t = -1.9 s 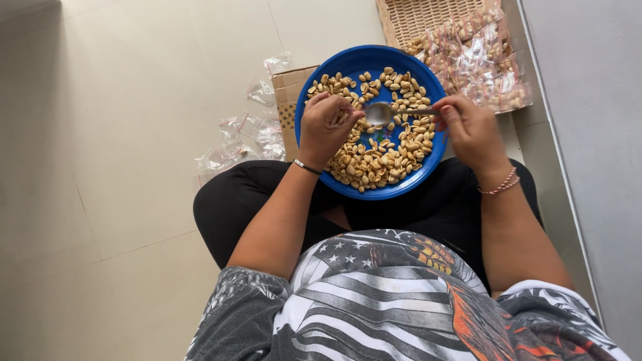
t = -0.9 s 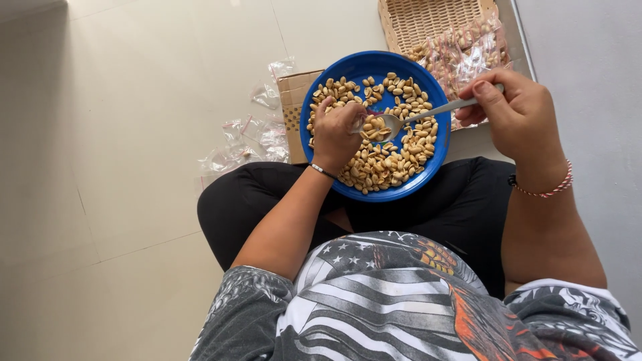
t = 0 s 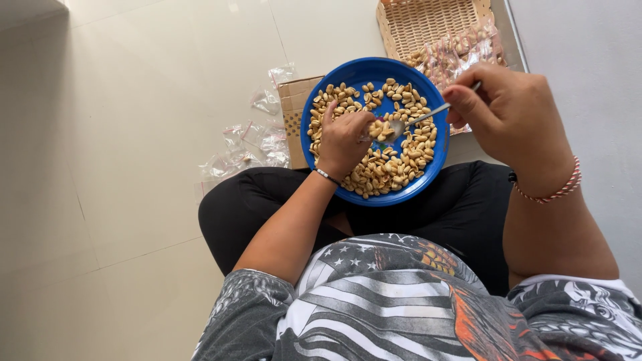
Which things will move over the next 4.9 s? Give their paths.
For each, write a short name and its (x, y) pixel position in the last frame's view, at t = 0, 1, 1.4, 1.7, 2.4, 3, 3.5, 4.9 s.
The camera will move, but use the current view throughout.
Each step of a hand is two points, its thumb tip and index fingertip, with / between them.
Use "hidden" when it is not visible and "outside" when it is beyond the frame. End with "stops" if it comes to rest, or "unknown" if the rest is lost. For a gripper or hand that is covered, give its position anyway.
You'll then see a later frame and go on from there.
metal spoon: (423, 117) (431, 134) (417, 143) stops
small clear plastic zip bag: (366, 134) (358, 122) (351, 122) (357, 125) (363, 114) (361, 120) stops
left hand: (364, 127)/(373, 120) (380, 131)/(370, 113) (375, 133)/(367, 101) (375, 138)/(369, 101) (373, 127)/(367, 106) (371, 125)/(366, 117) (363, 120)/(354, 105) (362, 120)/(364, 116)
right hand: (445, 90)/(452, 98) (476, 122)/(468, 123) (446, 154)/(446, 146) (373, 135)/(367, 123) (374, 113)/(374, 110) (370, 119)/(367, 114) (364, 125)/(367, 114) (365, 127)/(367, 123)

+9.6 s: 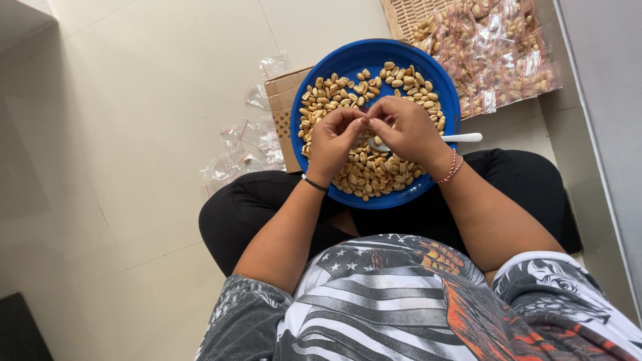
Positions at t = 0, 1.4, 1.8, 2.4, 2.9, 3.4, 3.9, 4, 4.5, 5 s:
small clear plastic zip bag: (364, 130) (364, 128) (364, 129) (361, 119) (362, 113) (358, 105) (363, 104) (358, 101) (363, 105) (403, 59)
left hand: (364, 120)/(364, 117) (361, 117)/(364, 117) (362, 119)/(365, 121) (355, 113)/(357, 109) (368, 121)/(365, 99) (362, 113)/(355, 97) (365, 122)/(355, 104) (364, 121)/(354, 103) (366, 121)/(346, 86) (359, 117)/(322, 73)
right hand: (372, 123)/(369, 121) (370, 125)/(373, 124) (369, 125)/(371, 124) (370, 121)/(374, 124) (367, 120)/(369, 119) (364, 125)/(370, 119) (364, 118)/(378, 114) (362, 125)/(368, 119) (370, 125)/(372, 110) (420, 58)/(418, 43)

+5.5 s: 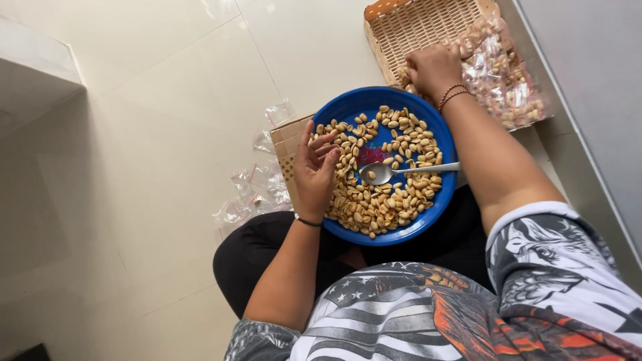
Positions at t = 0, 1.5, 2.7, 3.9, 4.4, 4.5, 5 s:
small clear plastic zip bag: hidden hidden (306, 174) (365, 175) (379, 160) (378, 164) (374, 183)
left hand: (337, 153)/(312, 122) (304, 178)/(304, 176) (296, 172)/(294, 179) (371, 178)/(351, 166) (367, 173)/(371, 172) (367, 174)/(371, 173) (367, 186)/(369, 189)
right hand: (407, 65)/(412, 66) (518, 142)/(511, 138) (519, 144)/(513, 142) (381, 175)/(381, 178) (377, 181)/(384, 185) (379, 180)/(384, 186) (382, 181)/(384, 179)

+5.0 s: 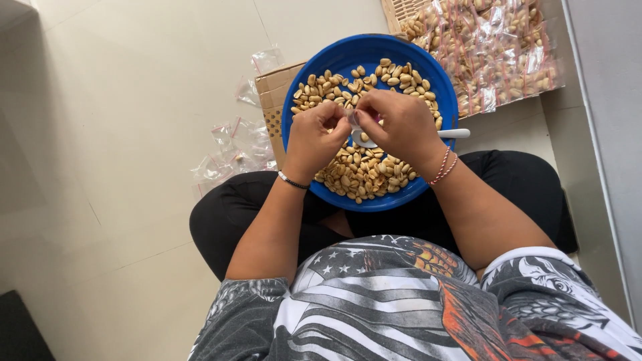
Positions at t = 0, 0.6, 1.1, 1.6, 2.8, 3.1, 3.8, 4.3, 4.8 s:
metal spoon: (411, 135) (411, 135) (411, 135) (406, 133) (456, 101) (442, 116) (440, 92) (418, 82) (411, 85)
small clear plastic zip bag: (352, 117) (354, 120) (349, 116) (324, 100) (329, 99) (332, 98) (340, 103) (350, 109) (357, 106)
left hand: (345, 120)/(347, 125) (365, 136)/(363, 91) (364, 127)/(360, 93) (341, 114)/(325, 82) (346, 112)/(332, 81) (349, 113)/(335, 81) (351, 113)/(342, 84) (363, 115)/(355, 88) (366, 117)/(357, 87)
right hand: (360, 114)/(362, 112) (366, 116)/(365, 118) (380, 122)/(378, 118) (446, 137)/(458, 128) (459, 80)/(462, 91) (456, 89)/(449, 104) (487, 61)/(470, 76) (452, 49)/(445, 61) (425, 61)/(424, 73)

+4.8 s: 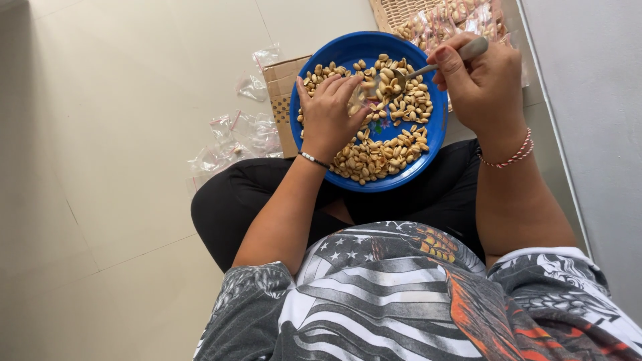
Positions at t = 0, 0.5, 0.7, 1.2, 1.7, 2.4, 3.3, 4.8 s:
metal spoon: (420, 72) (419, 75) (417, 76) (411, 82) (408, 91) (445, 64) (435, 68) (432, 93)
left hand: (368, 107)/(361, 77) (368, 109)/(361, 80) (369, 111)/(362, 78) (369, 107)/(362, 81) (368, 106)/(360, 78) (367, 105)/(359, 80) (365, 105)/(358, 83) (362, 120)/(366, 77)
right hand: (436, 48)/(434, 60) (428, 58)/(428, 65) (427, 60)/(427, 66) (424, 68)/(425, 71) (422, 74)/(413, 86) (479, 39)/(465, 50) (465, 43)/(451, 53) (363, 109)/(370, 106)

